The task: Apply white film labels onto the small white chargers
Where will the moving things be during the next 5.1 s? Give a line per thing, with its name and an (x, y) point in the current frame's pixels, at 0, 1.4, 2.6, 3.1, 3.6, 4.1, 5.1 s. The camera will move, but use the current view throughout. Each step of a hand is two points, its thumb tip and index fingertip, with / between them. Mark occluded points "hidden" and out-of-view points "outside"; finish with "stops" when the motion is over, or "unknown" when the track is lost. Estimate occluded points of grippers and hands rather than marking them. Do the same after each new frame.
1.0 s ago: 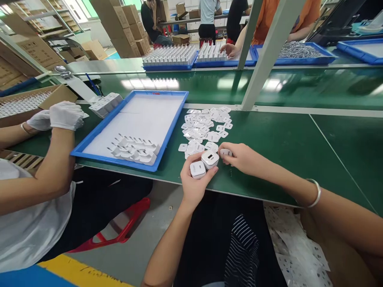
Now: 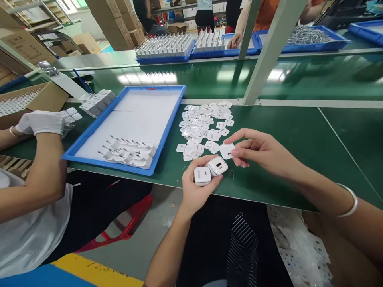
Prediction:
small white charger: (202, 175) (206, 177) (207, 177) (201, 181) (201, 175) (195, 166) (137, 139)
small white charger: (218, 166) (220, 169) (222, 171) (218, 177) (217, 171) (223, 164) (149, 138)
white film label: (227, 151) (222, 168) (223, 171) (219, 177) (217, 170) hidden hidden
left hand: (223, 178)/(215, 160) (224, 178)/(219, 163) (228, 180)/(222, 165) (224, 186)/(218, 170) (223, 179)/(216, 166) (211, 174)/(193, 159) (142, 137)/(141, 137)
right hand: (230, 152)/(227, 147) (224, 170)/(218, 163) (226, 172)/(225, 170) (220, 166)/(221, 170) (214, 179)/(219, 167) (225, 171)/(217, 159) (149, 142)/(151, 135)

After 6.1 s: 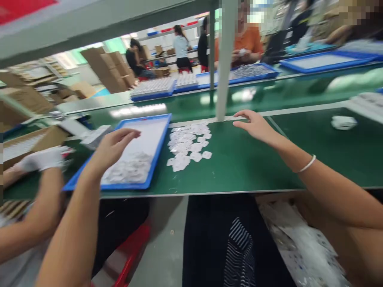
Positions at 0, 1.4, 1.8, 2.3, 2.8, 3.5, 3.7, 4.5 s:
small white charger: (344, 123) (183, 170) (187, 174) (193, 173) (200, 177) (198, 188) (198, 188) (199, 193)
white film label: hidden (208, 149) (212, 151) (204, 153) (199, 157) (198, 179) (198, 179) (201, 185)
left hand: (136, 141)/(137, 140) (186, 171)/(183, 164) (189, 175)/(185, 166) (194, 176)/(188, 166) (199, 176)/(198, 165) (198, 187)/(198, 175) (199, 188)/(198, 176) (202, 195)/(200, 180)
right hand: (237, 124)/(237, 118) (212, 159)/(208, 155) (213, 150)/(212, 153) (204, 153)/(208, 153) (198, 160)/(206, 166) (200, 180)/(213, 184) (200, 180)/(213, 184) (203, 187)/(215, 189)

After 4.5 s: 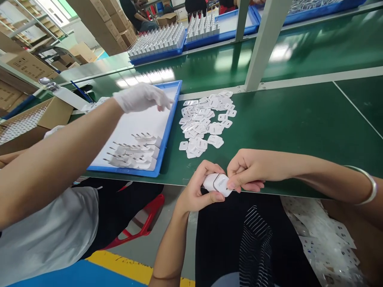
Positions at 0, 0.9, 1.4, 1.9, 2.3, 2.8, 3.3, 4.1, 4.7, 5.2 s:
small white charger: (214, 183) (214, 184) (214, 184) (214, 183) (215, 182) (214, 181) (211, 184) (210, 186) (208, 191) (209, 192)
white film label: (223, 185) (223, 186) (222, 185) (222, 184) (221, 182) (219, 181) (213, 184) (212, 187) (210, 192) (211, 193)
left hand: (225, 201)/(221, 176) (225, 206)/(223, 178) (225, 204)/(222, 178) (225, 203)/(222, 176) (215, 189)/(220, 174) (215, 188)/(219, 174) (222, 206)/(218, 176) (223, 205)/(215, 181) (236, 209)/(215, 188) (227, 201)/(215, 192)
right hand: (227, 190)/(244, 194) (224, 189)/(242, 192) (225, 188)/(243, 192) (225, 190)/(241, 191) (224, 190)/(242, 191) (222, 189)/(239, 190) (216, 183)/(240, 189) (216, 154)/(233, 194) (210, 192)/(235, 197) (209, 191)/(235, 196)

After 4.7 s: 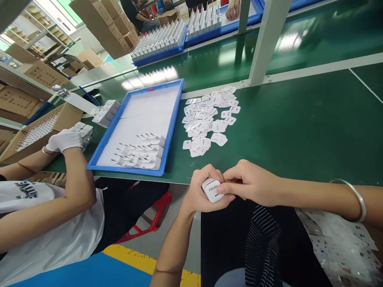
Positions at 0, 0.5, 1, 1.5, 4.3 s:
small white charger: (212, 190) (213, 190) (214, 188) (203, 176) hidden
white film label: (214, 191) (215, 192) (216, 188) (203, 175) hidden
left hand: (241, 207)/(219, 187) (232, 199)/(219, 190) (233, 201)/(221, 187) (213, 180)/(208, 174) (248, 151)/(265, 122)
right hand: (213, 191)/(240, 195) (212, 190)/(240, 194) (212, 185)/(236, 197) (216, 157)/(230, 185) (252, 166)/(240, 131)

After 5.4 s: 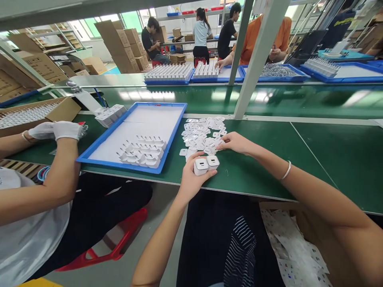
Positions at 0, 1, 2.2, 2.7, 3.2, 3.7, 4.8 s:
small white charger: (212, 162) (220, 159) (214, 160) (214, 159) stops
small white charger: (200, 166) (208, 163) (203, 169) (205, 168) stops
white film label: (219, 144) (221, 145) (222, 149) (218, 156) stops
white film label: hidden (211, 147) (201, 152) (202, 152) (204, 153) stops
left hand: (216, 171)/(209, 160) (224, 166)/(218, 154) (215, 165)/(209, 154) (215, 164)/(210, 154) (214, 165)/(211, 155) (215, 165)/(212, 155) (218, 164)/(213, 154)
right hand: (214, 150)/(222, 149) (216, 149)/(220, 148) (224, 150)/(227, 149) (218, 159)/(224, 158) (218, 158)/(224, 159) (219, 158)/(230, 147) (217, 159)/(228, 153)

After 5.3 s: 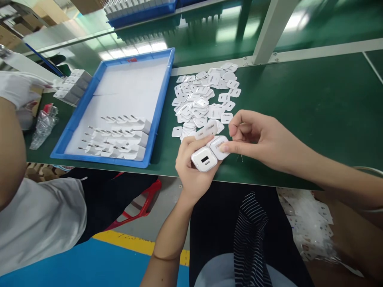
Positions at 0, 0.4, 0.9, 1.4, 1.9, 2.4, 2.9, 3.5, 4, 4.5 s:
small white charger: (219, 147) (219, 148) (224, 154) (223, 154) (224, 155) (223, 153) (220, 148) (221, 147) (223, 147) (224, 147)
small white charger: (204, 159) (200, 158) (204, 162) (203, 162) (204, 161) (201, 160) (207, 159) (210, 160) (213, 161) (216, 163)
white film label: (220, 147) (219, 148) (225, 154) (224, 154) (225, 155) (223, 153) hidden hidden hidden hidden
white film label: (211, 128) (210, 131) (220, 132) (218, 132) (219, 132) (218, 130) (220, 152) (217, 159) (219, 161) (222, 162)
white film label: (201, 134) (201, 133) (208, 136) (206, 135) (207, 136) (205, 135) (207, 135) (212, 135) (215, 136) (218, 138)
left hand: (228, 154)/(214, 138) (229, 158)/(214, 140) (235, 165)/(222, 144) (234, 165)/(218, 144) (235, 165)/(221, 142) (232, 162)/(220, 143) (223, 152)/(219, 141) (223, 152)/(222, 142) (224, 153)/(224, 142) (226, 154)/(228, 144)
right hand: (219, 152)/(235, 141) (220, 166)/(213, 142) (220, 164)/(233, 153) (221, 162)/(226, 153) (223, 142)/(232, 152) (227, 131)/(224, 127) (221, 153)/(239, 159) (214, 162)/(237, 165) (215, 164)/(237, 167) (219, 167)/(239, 167)

